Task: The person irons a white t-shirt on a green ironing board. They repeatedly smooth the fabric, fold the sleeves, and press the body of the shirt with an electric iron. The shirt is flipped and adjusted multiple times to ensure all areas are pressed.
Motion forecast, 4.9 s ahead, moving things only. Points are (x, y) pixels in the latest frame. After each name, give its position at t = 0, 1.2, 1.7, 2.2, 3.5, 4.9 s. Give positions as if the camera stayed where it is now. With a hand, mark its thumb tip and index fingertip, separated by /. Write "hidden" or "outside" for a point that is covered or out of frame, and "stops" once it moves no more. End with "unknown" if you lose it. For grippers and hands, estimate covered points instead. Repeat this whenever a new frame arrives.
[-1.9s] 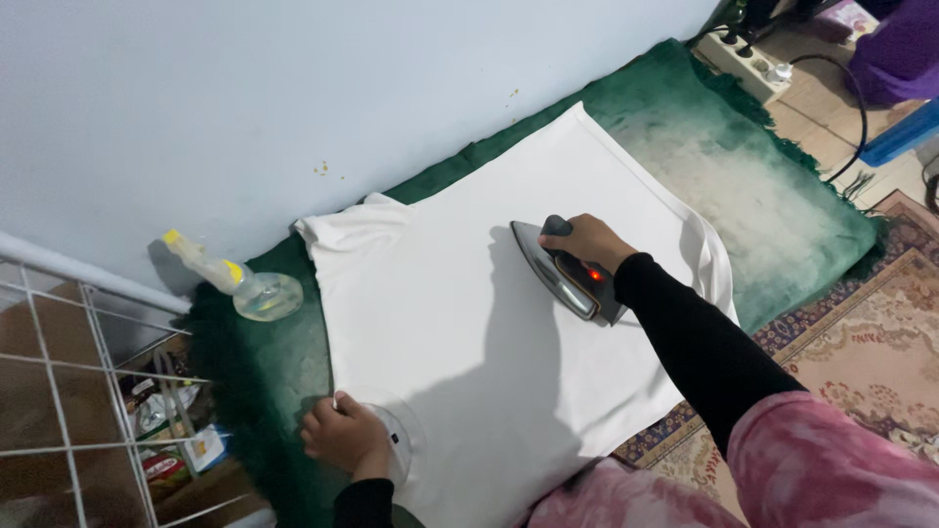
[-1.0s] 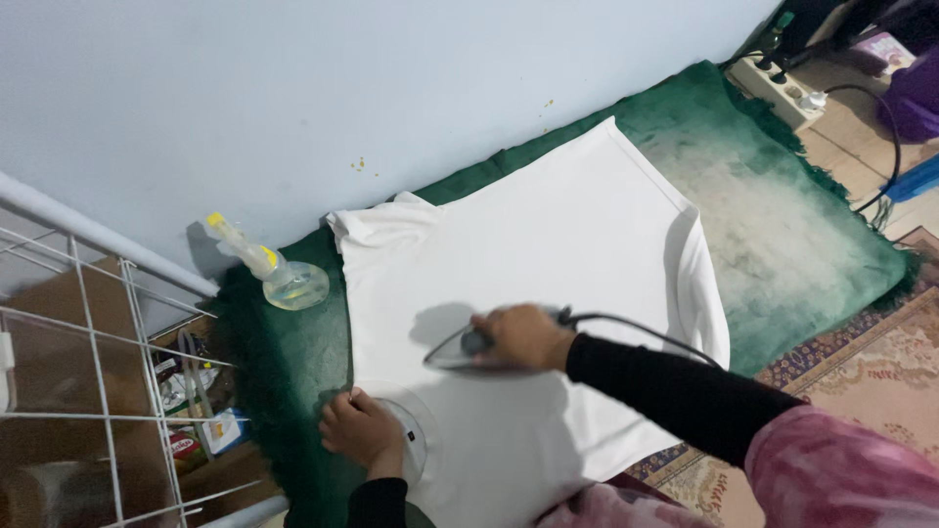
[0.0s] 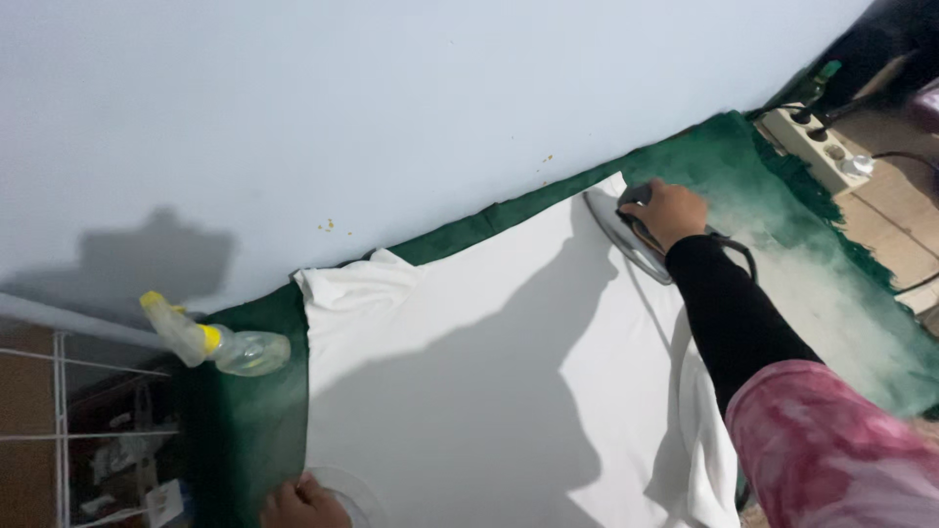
grey electric iron: (634, 232) (604, 241) (596, 236) (566, 246) (470, 288) (631, 299)
right hand: (621, 209)/(652, 196) (585, 196)/(603, 217) (580, 195)/(600, 213) (566, 237)/(559, 219) (470, 282)/(466, 269) (609, 267)/(641, 260)

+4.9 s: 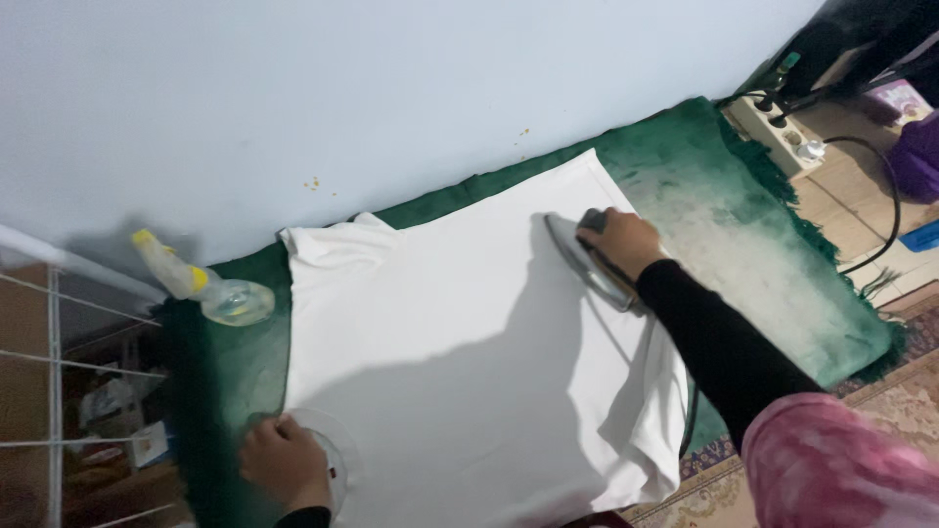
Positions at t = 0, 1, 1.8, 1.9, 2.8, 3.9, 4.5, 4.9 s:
grey electric iron: (597, 263) (625, 261) (639, 294) (646, 275) (499, 454) (455, 344) (359, 363) (511, 257)
white t-shirt: (477, 359) (502, 349) (506, 355) (506, 355) (509, 364) (513, 359) (500, 344) (500, 344)
left hand: (282, 417)/(279, 430) (810, 458)/(809, 435) (363, 422)/(331, 399) (362, 423)/(330, 400) (331, 437)/(282, 429) (333, 452)/(327, 456) (337, 370)/(308, 347) (372, 368)/(341, 340)
right hand: (578, 232)/(608, 227) (611, 259)/(620, 243) (629, 283)/(650, 272) (632, 254)/(657, 246) (482, 481)/(492, 448) (416, 321)/(446, 311) (329, 356)/(347, 330) (487, 232)/(513, 221)

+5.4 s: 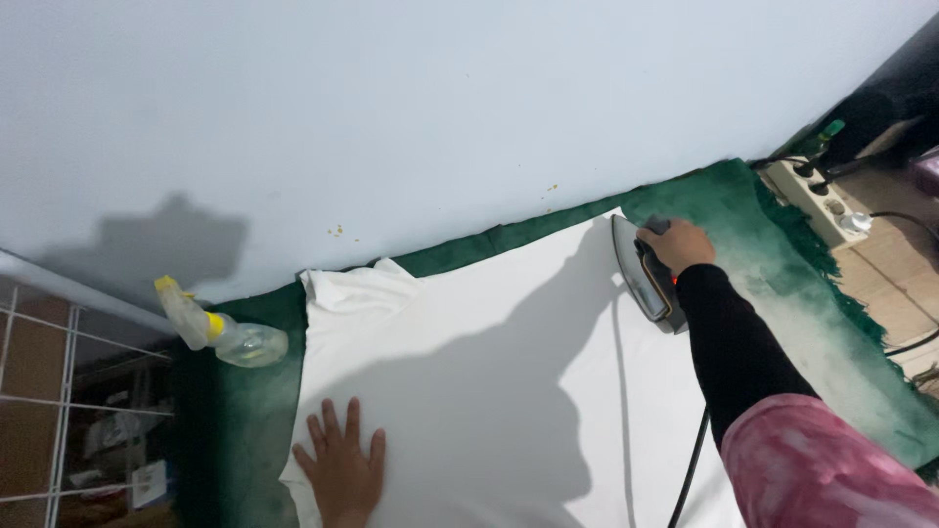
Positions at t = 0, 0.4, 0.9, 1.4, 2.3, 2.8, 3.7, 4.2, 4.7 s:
grey electric iron: (650, 273) (584, 342) (481, 453) (675, 348) (822, 285) (793, 275) stops
white t-shirt: (499, 403) (499, 403) (499, 403) (499, 403) (499, 403) (499, 403) (526, 426) (553, 432) (573, 461)
left hand: (379, 431)/(350, 399) (369, 430)/(349, 399) (368, 429)/(349, 399) (369, 431)/(346, 401) (371, 430)/(349, 400) (363, 439)/(332, 416) (343, 488)/(334, 497) (340, 495)/(330, 488) outside
right hand: (638, 232)/(664, 228) (562, 325)/(580, 325) (457, 472)/(481, 450) (664, 308)/(698, 315) (865, 297)/(880, 283) (759, 331)/(797, 312) (674, 353)/(693, 354) (737, 349)/(744, 338) (712, 363)/(726, 365)

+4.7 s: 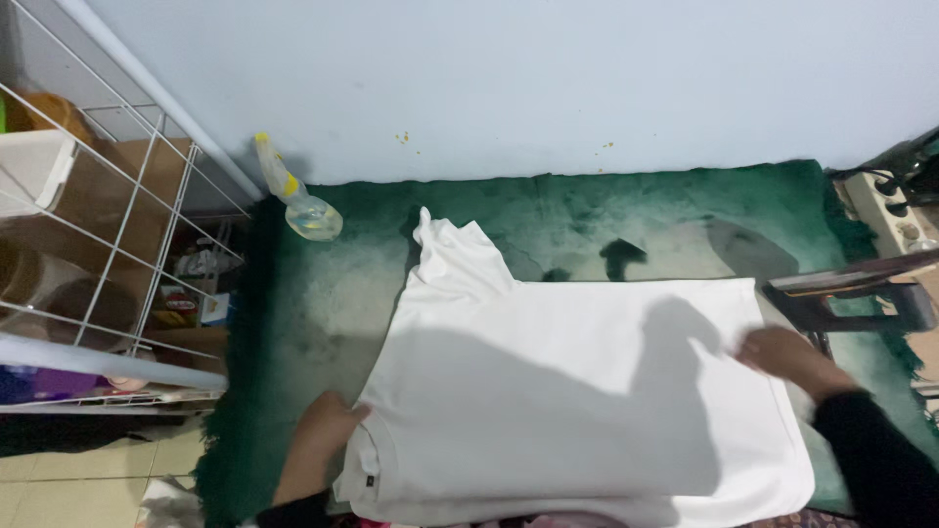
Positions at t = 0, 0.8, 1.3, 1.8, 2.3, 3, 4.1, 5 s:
grey electric iron: (854, 296) (854, 296) (854, 296) (854, 296) (687, 239) (485, 203) (457, 272) (458, 265)
white t-shirt: (565, 396) (552, 333) (549, 329) (567, 359) (553, 363) (540, 362) (547, 381) (545, 378)
left hand: (366, 406)/(349, 405) (445, 190)/(439, 205) (450, 209)/(446, 186) (436, 257)/(415, 234) (404, 260)/(401, 268) (415, 292)/(402, 311) (402, 317)/(399, 325) (398, 317)/(396, 325)
right hand: (729, 352)/(743, 359) (521, 196)/(531, 206) (539, 185)/(539, 202) (809, 353)/(830, 352) (681, 227)/(696, 215) (449, 186)/(465, 166) (435, 283)/(435, 260) (429, 264)/(441, 247)

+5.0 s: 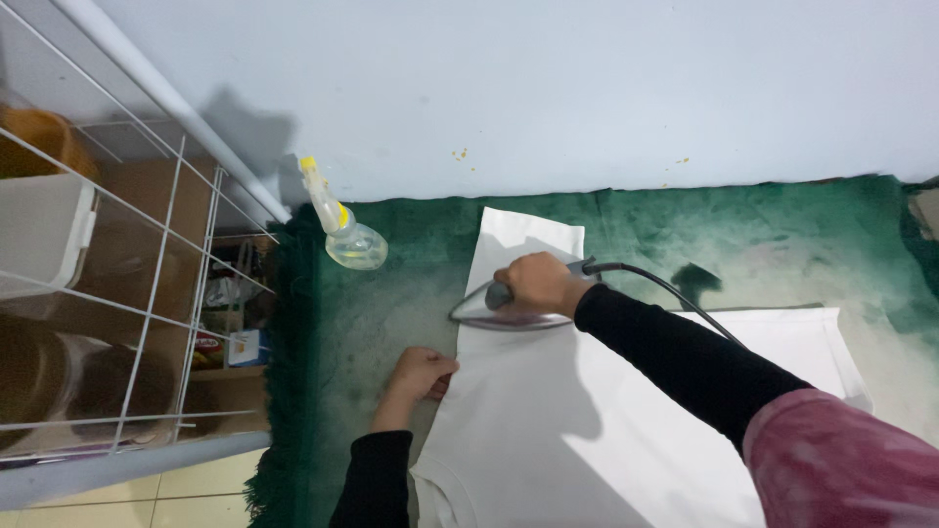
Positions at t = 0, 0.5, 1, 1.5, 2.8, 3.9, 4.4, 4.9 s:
grey electric iron: (516, 301) (525, 246) (536, 236) (537, 262) (519, 304) (535, 250) (537, 256) (525, 312)
right hand: (500, 310)/(510, 289) (505, 240)/(520, 222) (514, 227)/(533, 211) (526, 270)/(526, 251) (505, 315)/(510, 295) (513, 239)/(531, 225) (522, 259)/(525, 237) (515, 333)/(516, 310)

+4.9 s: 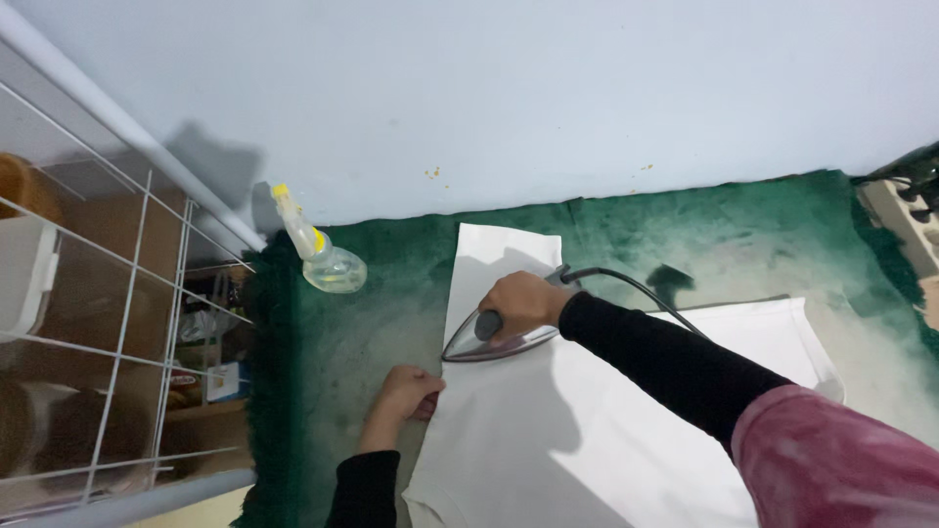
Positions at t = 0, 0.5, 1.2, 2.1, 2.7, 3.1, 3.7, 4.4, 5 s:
grey electric iron: (502, 324) (516, 244) (679, 246) outside stops
white t-shirt: (609, 433) (611, 428) (601, 420) (626, 431) (684, 456) (675, 273) (659, 234) (582, 330) (580, 343)
left hand: (443, 384)/(438, 391) (443, 383)/(438, 391) (441, 378)/(437, 388) (456, 367)/(439, 369) (463, 356)/(467, 382) outside (380, 313)/(377, 289) (427, 494)/(421, 472) (425, 500)/(404, 478)
right hand: (497, 346)/(496, 323) (500, 234)/(517, 216) (671, 231)/(671, 216) (797, 365)/(812, 358) (869, 336)/(860, 316) outside outside (802, 402)/(792, 370) (824, 410)/(808, 424)

